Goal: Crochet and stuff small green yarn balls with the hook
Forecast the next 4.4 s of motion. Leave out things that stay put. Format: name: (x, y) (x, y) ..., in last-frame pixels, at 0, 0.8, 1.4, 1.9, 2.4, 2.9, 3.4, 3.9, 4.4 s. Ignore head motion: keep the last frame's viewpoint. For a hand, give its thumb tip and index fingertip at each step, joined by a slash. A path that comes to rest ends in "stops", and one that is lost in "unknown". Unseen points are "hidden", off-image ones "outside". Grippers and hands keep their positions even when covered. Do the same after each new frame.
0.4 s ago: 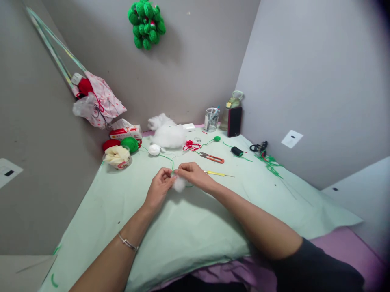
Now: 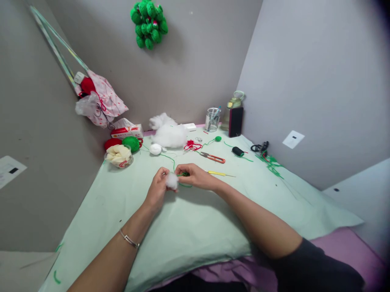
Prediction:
right hand: (178, 179)/(178, 180) (177, 180)/(176, 181) (178, 171)/(181, 175) (175, 174)/(178, 177) (175, 182)/(174, 181) (180, 172)/(181, 176) (173, 172)/(178, 176) (176, 175)/(179, 179) (179, 179)/(179, 181)

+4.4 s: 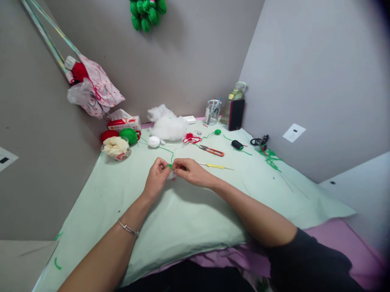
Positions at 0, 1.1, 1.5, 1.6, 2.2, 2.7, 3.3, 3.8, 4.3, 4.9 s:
small green crochet ball with trailing yarn: (171, 166) (161, 165) (171, 166) (173, 166) (173, 166) (165, 162) (170, 164) (176, 166) (172, 169) (178, 172)
wad of white stuffing: (171, 174) (163, 171) (172, 172) (174, 173) (175, 173) (167, 168) (172, 171) (176, 173) (170, 177) (176, 166)
left hand: (173, 163)/(168, 166) (165, 159)/(160, 163) (174, 164)/(167, 168) (175, 165)/(169, 170) (176, 166)/(170, 170) (168, 162)/(160, 163) (173, 165)/(167, 166) (177, 166)/(172, 168) (175, 167)/(169, 170) (178, 165)/(174, 166)
right hand: (177, 172)/(177, 174) (177, 166)/(174, 165) (229, 117)/(233, 114) unknown

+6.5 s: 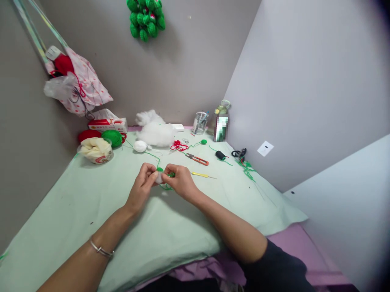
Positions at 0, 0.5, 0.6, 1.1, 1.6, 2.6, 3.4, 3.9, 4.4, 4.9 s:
wad of white stuffing: (159, 178) (156, 183) (155, 182) (160, 183) (163, 177) (160, 180) (156, 179) (156, 177) (159, 175) (151, 171)
right hand: (162, 176)/(167, 180) (161, 182)/(158, 186) (160, 180)/(161, 184) (165, 180)/(164, 183) (165, 174)/(168, 178) (161, 175)/(167, 180) (164, 170)/(162, 166) (160, 175)/(165, 180) (163, 172)/(167, 178) (158, 178)/(161, 182)

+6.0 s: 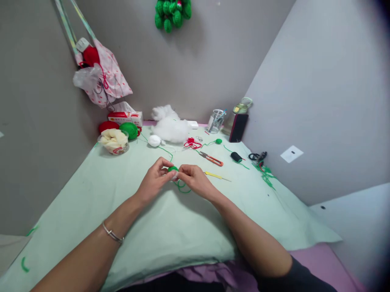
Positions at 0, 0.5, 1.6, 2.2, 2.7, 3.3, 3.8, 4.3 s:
right hand: (175, 174)/(180, 182) (175, 172)/(181, 180) (180, 163)/(182, 166) (175, 172)/(180, 176) (173, 173)/(179, 178) (174, 176)/(177, 180) (175, 174)/(181, 179) (172, 177)/(172, 181)

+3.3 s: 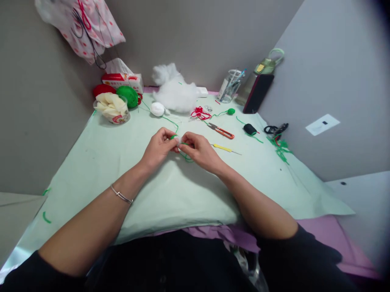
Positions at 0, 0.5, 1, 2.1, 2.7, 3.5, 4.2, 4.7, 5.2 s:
small green crochet ball with trailing yarn: (174, 140) (179, 140) (175, 140) (175, 137) (163, 130) (173, 137) (175, 138) (171, 134) (171, 132)
yellow crochet hook: (222, 148) (222, 148) (222, 148) (222, 148) (215, 151) (197, 160) (201, 157) (200, 158) (207, 168)
left hand: (181, 141)/(175, 138) (184, 140)/(177, 138) (180, 140)/(172, 138) (179, 136)/(175, 135) (167, 128)/(161, 125) (178, 138)/(173, 134) (180, 139)/(176, 139) (174, 137)/(178, 131) (173, 133)/(172, 128)
right hand: (181, 147)/(184, 150) (181, 144)/(188, 149) (178, 147)/(178, 152) (179, 143)/(180, 152) (210, 140)/(204, 136) (180, 145)/(177, 151) (180, 142)/(182, 148) (176, 143)/(175, 150) (178, 158)/(169, 167)

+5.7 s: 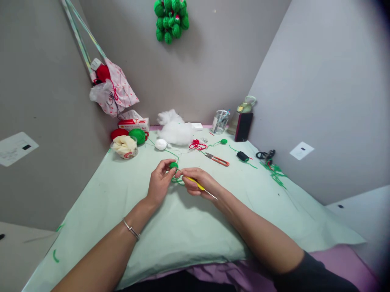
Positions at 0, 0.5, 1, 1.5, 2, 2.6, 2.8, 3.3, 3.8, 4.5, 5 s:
small green crochet ball with trailing yarn: (174, 166) (177, 170) (168, 166) (174, 175) (174, 177) (174, 177) (174, 177) (174, 177) (174, 177) (173, 168) (174, 166)
yellow crochet hook: (196, 184) (190, 199) (208, 192) (202, 193) (202, 193) (202, 193) (202, 193) (202, 193) (202, 193) hidden hidden
small tuft of white stuffing: hidden hidden hidden hidden (171, 93) (166, 161) (167, 163) (169, 172) (159, 176) (163, 169) (164, 168)
left hand: (177, 168)/(176, 162) (178, 171)/(180, 168) (173, 164)/(172, 161) (177, 176)/(181, 172) (170, 172)/(176, 167) (159, 152)/(166, 148) (169, 157)/(176, 156) (170, 160)/(172, 159) (164, 157)/(167, 157) (176, 165)/(174, 163) (175, 163)/(172, 164)
right hand: (180, 171)/(177, 177) (176, 179)/(179, 185) (198, 180)/(200, 188) (169, 127)/(170, 121) (162, 97)/(166, 95) (167, 156)/(163, 153) (172, 171)/(166, 158) (199, 146)/(202, 152) (181, 145)/(179, 142) (174, 175)/(171, 157) (176, 163)/(179, 165)

